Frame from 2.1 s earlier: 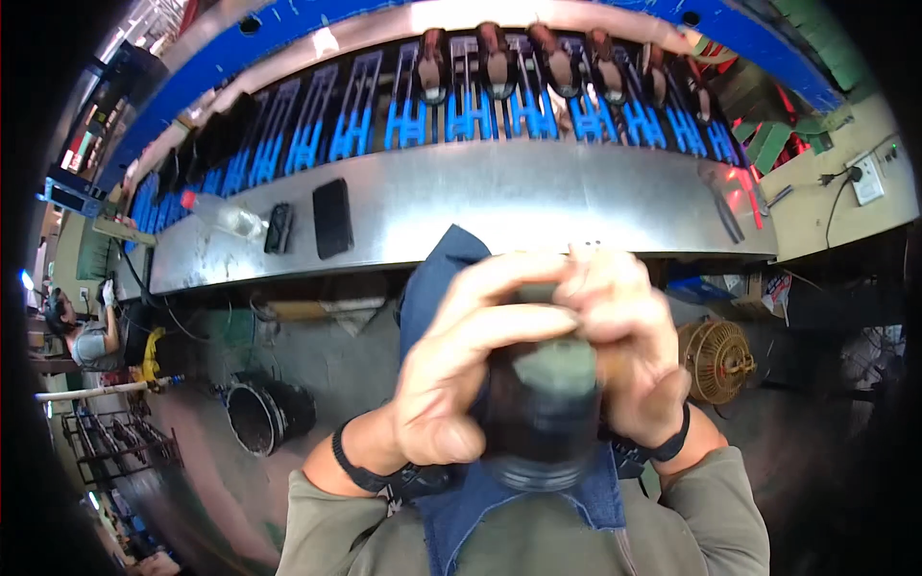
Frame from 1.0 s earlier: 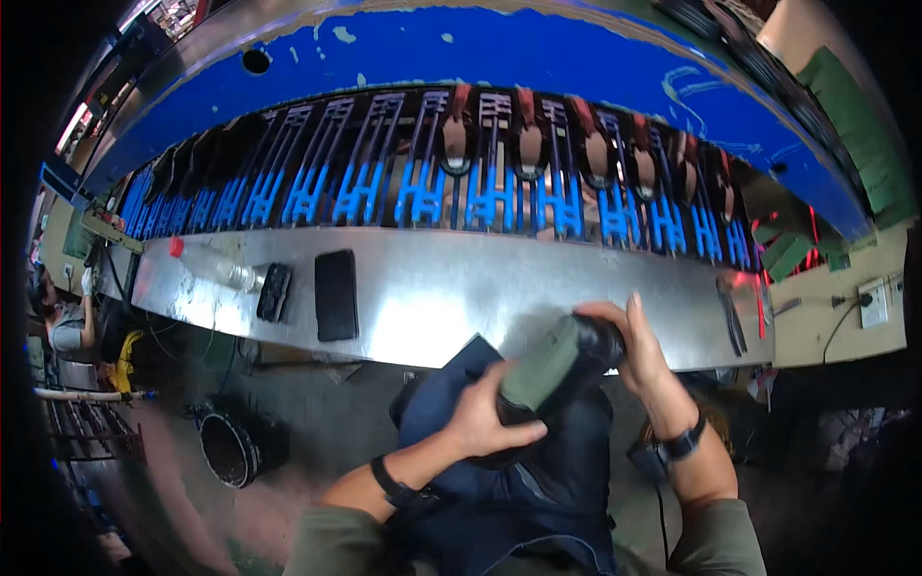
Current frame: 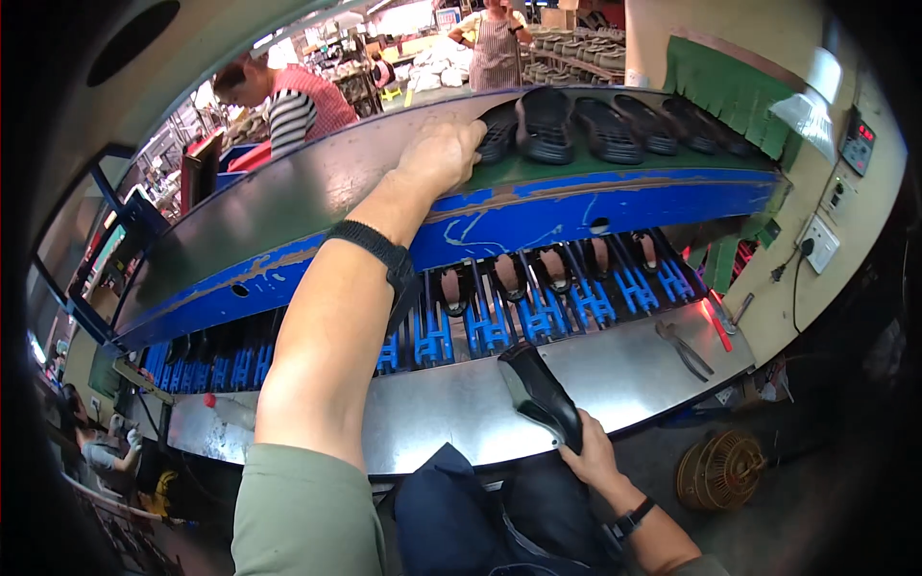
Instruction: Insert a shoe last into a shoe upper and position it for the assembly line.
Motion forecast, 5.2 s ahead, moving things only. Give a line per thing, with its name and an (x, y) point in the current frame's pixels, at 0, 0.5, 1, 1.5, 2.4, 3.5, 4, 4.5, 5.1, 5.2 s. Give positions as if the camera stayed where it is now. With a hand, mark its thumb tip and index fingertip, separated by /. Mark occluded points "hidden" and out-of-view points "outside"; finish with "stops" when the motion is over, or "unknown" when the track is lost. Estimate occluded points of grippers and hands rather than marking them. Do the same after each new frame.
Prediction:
black shoe upper on green last: (545, 395) (548, 394) (560, 395) (558, 570) outside outside outside outside (514, 569) (429, 555)
black rubber sole: (496, 131) (502, 134) (540, 113) (459, 532) (430, 575) outside outside (517, 543) (491, 524) (445, 498)
left hand: (475, 147)/(470, 130) (488, 168)/(482, 145) (549, 136)/(513, 129) (467, 536)/(461, 527) (378, 544)/(449, 534) outside/(485, 573) outside outside/(496, 541) outside/(452, 511) (414, 539)/(436, 490)
right hand: (563, 446)/(582, 408) (564, 434)/(580, 398) (571, 437)/(591, 401) (564, 505)/(557, 483) (540, 572)/outside outside outside (582, 533)/(531, 529) (553, 534)/(512, 522) (461, 574)/(479, 522)

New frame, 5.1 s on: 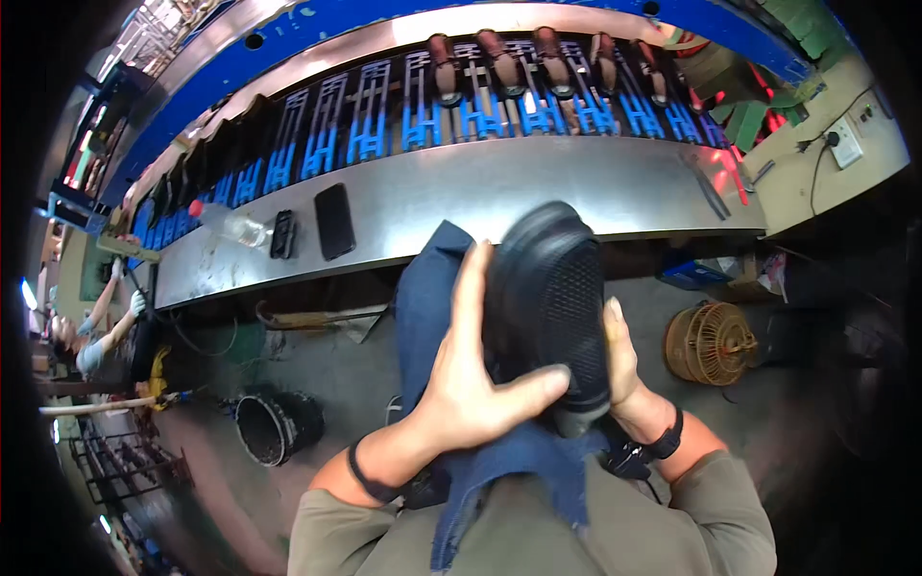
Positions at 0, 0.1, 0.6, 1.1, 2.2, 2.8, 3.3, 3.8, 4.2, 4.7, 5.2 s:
black shoe upper on green last: (562, 324) (444, 318) (428, 398) (458, 398) (460, 347) (496, 334) (496, 278) (500, 273) (504, 300) (477, 293) (491, 309)
black rubber sole: (516, 281) (459, 249) (449, 343) (482, 355) (496, 315) (501, 315) (505, 320) (501, 263) (504, 302) (470, 245) (485, 269)
left hand: (536, 358)/(474, 251) (423, 293)/(445, 249) (379, 358)/(436, 292) (441, 334)/(400, 264) (439, 267)/(459, 262) (479, 235)/(493, 243) (494, 372)/(498, 346) (486, 280)/(483, 254) (483, 297)/(470, 250) (497, 310)/(424, 220) (504, 311)/(455, 254)
right hand: (585, 307)/(533, 296) (476, 362)/(495, 293) (439, 378)/(414, 289) (478, 332)/(441, 295) (525, 401)/(474, 383) (511, 231)/(498, 244) (531, 364)/(525, 332) (502, 275)/(515, 242) (515, 296)/(489, 272) (491, 295)/(492, 205) (482, 283)/(482, 235)

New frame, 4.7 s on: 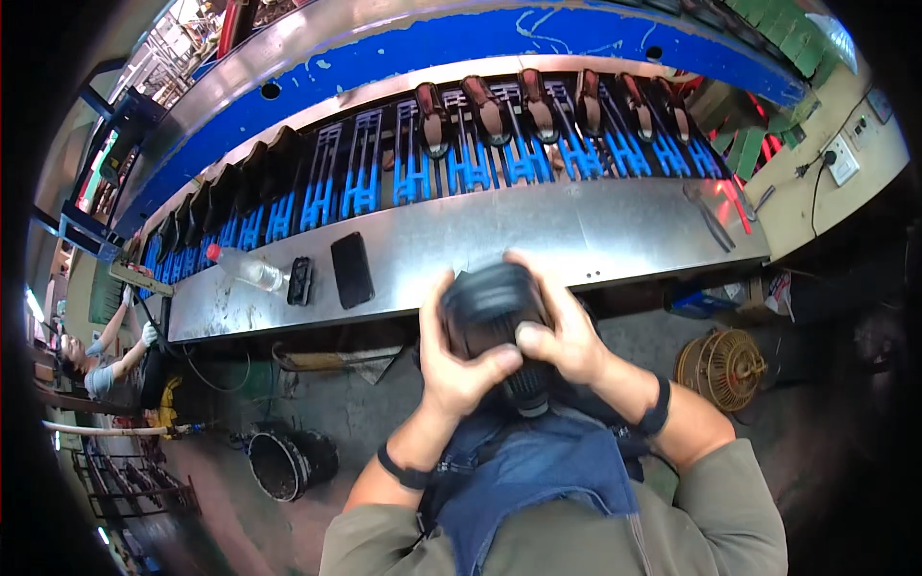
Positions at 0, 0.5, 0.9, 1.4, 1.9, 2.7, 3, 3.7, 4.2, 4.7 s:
black shoe upper on green last: (501, 343) (504, 330) (496, 311) (392, 144) (345, 174) (294, 172) (270, 172) stops
black shoe upper on green last: (434, 120) (434, 120) (434, 120) (434, 120) (457, 148) (597, 235) (664, 262) (579, 384) (537, 446) (555, 441)
black rubber sole: (493, 295) (504, 314) (520, 315) (488, 221) hidden hidden hidden hidden hidden hidden
black rubber sole: hidden hidden hidden hidden hidden outside (477, 359) (443, 389) (489, 391) (508, 407)
left hand: (519, 357)/(447, 270) (523, 353)/(475, 299) (455, 326)/(457, 319) (462, 222)/(446, 209) (358, 190)/(337, 183) (633, 18)/outside (540, 442)/(527, 438) (361, 335)/(434, 311) (437, 372)/(510, 346) (471, 406)/(531, 365)
right hand: (514, 344)/(512, 255) (502, 327)/(501, 281) (624, 341)/(592, 311) (517, 141)/(505, 170) (486, 143)/(477, 147) (605, 293)/(627, 257) (656, 244)/(677, 209) (624, 381)/(565, 390) (588, 420)/(516, 405) (588, 420)/(528, 403)

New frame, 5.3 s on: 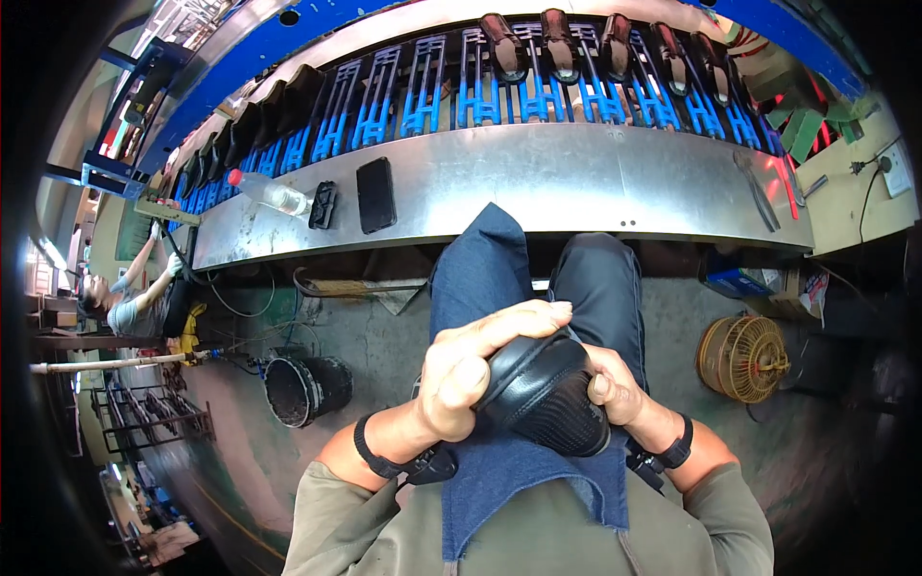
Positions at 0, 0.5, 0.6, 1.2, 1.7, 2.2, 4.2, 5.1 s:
black shoe upper on green last: (552, 400) (578, 384) (581, 379) (611, 349) (503, 283) (452, 365) (524, 330) (537, 227)
black rubber sole: (511, 357) (528, 350) (531, 340) (583, 293) (486, 234) (498, 297) (539, 323) (550, 291)
left hand: (474, 368)/(552, 322) (556, 393)/(540, 313) (563, 389)/(533, 299) (561, 337)/(582, 253) (554, 310)/(469, 214) (427, 319)/(480, 269) (443, 251)/(479, 241) (544, 319)/(539, 289)
right hand: (595, 380)/(539, 359) (599, 368)/(544, 350) (603, 360)/(548, 349) (640, 302)/(562, 307) (574, 268)/(536, 257) (514, 330)/(538, 267) (524, 254)/(516, 243) (563, 309)/(568, 276)

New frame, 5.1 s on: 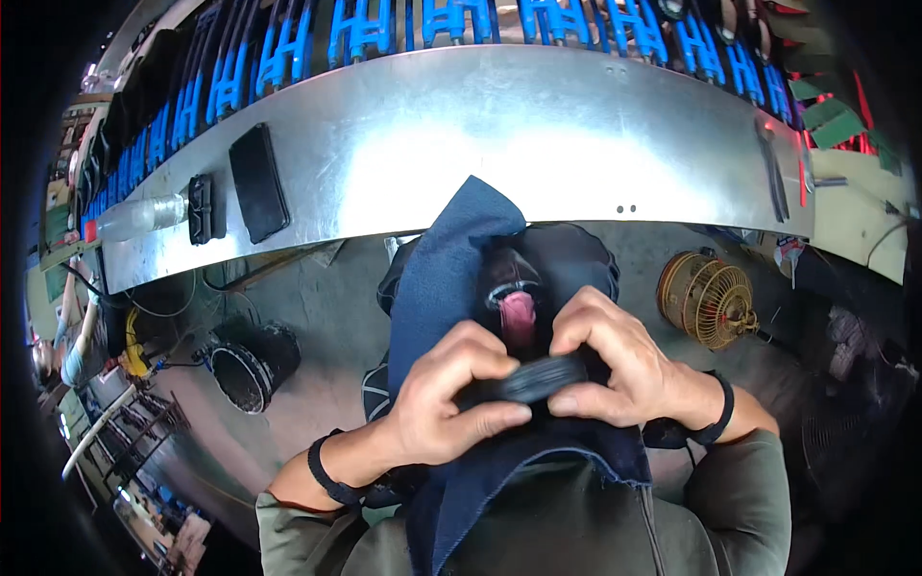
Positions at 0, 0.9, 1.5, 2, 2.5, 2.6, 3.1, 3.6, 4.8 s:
black shoe upper on green last: (514, 302) (568, 563) (520, 517) (623, 413) (231, 132) (299, 64) hidden hidden hidden
black shoe upper on green last: outside outside outside outside outside (610, 12) (752, 174) (779, 207) (646, 451)
black rubber sole: (530, 380) (546, 462) (496, 377) (609, 303) hidden hidden hidden hidden hidden
left hand: (523, 417)/(515, 379) (534, 446)/(554, 319) (466, 407)/(473, 324) (567, 388)/(571, 302) (258, 36)/(248, 31) (284, 44)/(268, 33) unknown
right hand: (550, 407)/(559, 363) (587, 420)/(548, 366) (528, 426)/(545, 359) (681, 268)/(626, 265) outside outside (675, 217)/(715, 186) (674, 188)/(711, 165) (622, 407)/(581, 353)

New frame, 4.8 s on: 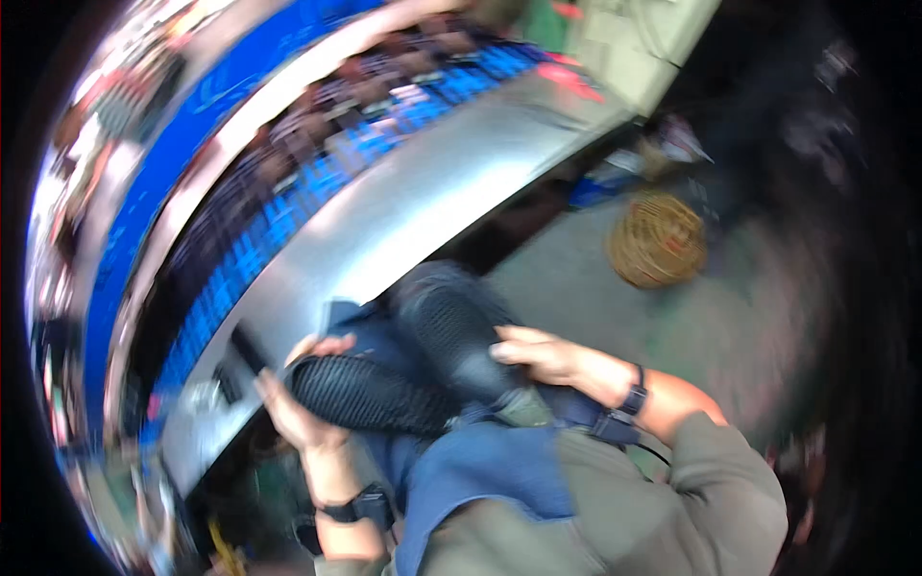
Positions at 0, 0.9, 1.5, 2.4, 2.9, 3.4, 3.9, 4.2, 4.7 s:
black shoe upper on green last: (461, 343) (399, 480) (406, 476) (414, 416) (349, 428) (319, 475) (338, 487) (339, 490) (370, 452)
black rubber sole: (367, 395) (390, 431) (403, 435) (432, 346) (404, 343) (351, 381) (381, 399) (380, 407) (413, 387)
left hand: (261, 376)/(309, 337) (320, 464)/(384, 394) (369, 486)/(364, 396) (439, 398)/(376, 334) (425, 420)/(320, 353) (295, 447)/(323, 385) (337, 434)/(275, 381) (338, 440)/(282, 386) (324, 402)/(337, 349)
right hand: (495, 347)/(474, 342) (467, 414)/(432, 404) (481, 414)/(441, 413) (488, 315)/(420, 353) (449, 308)/(395, 324) (346, 421)/(327, 364) (358, 430)/(305, 392) (368, 440)/(317, 405) (495, 445)/(440, 429)

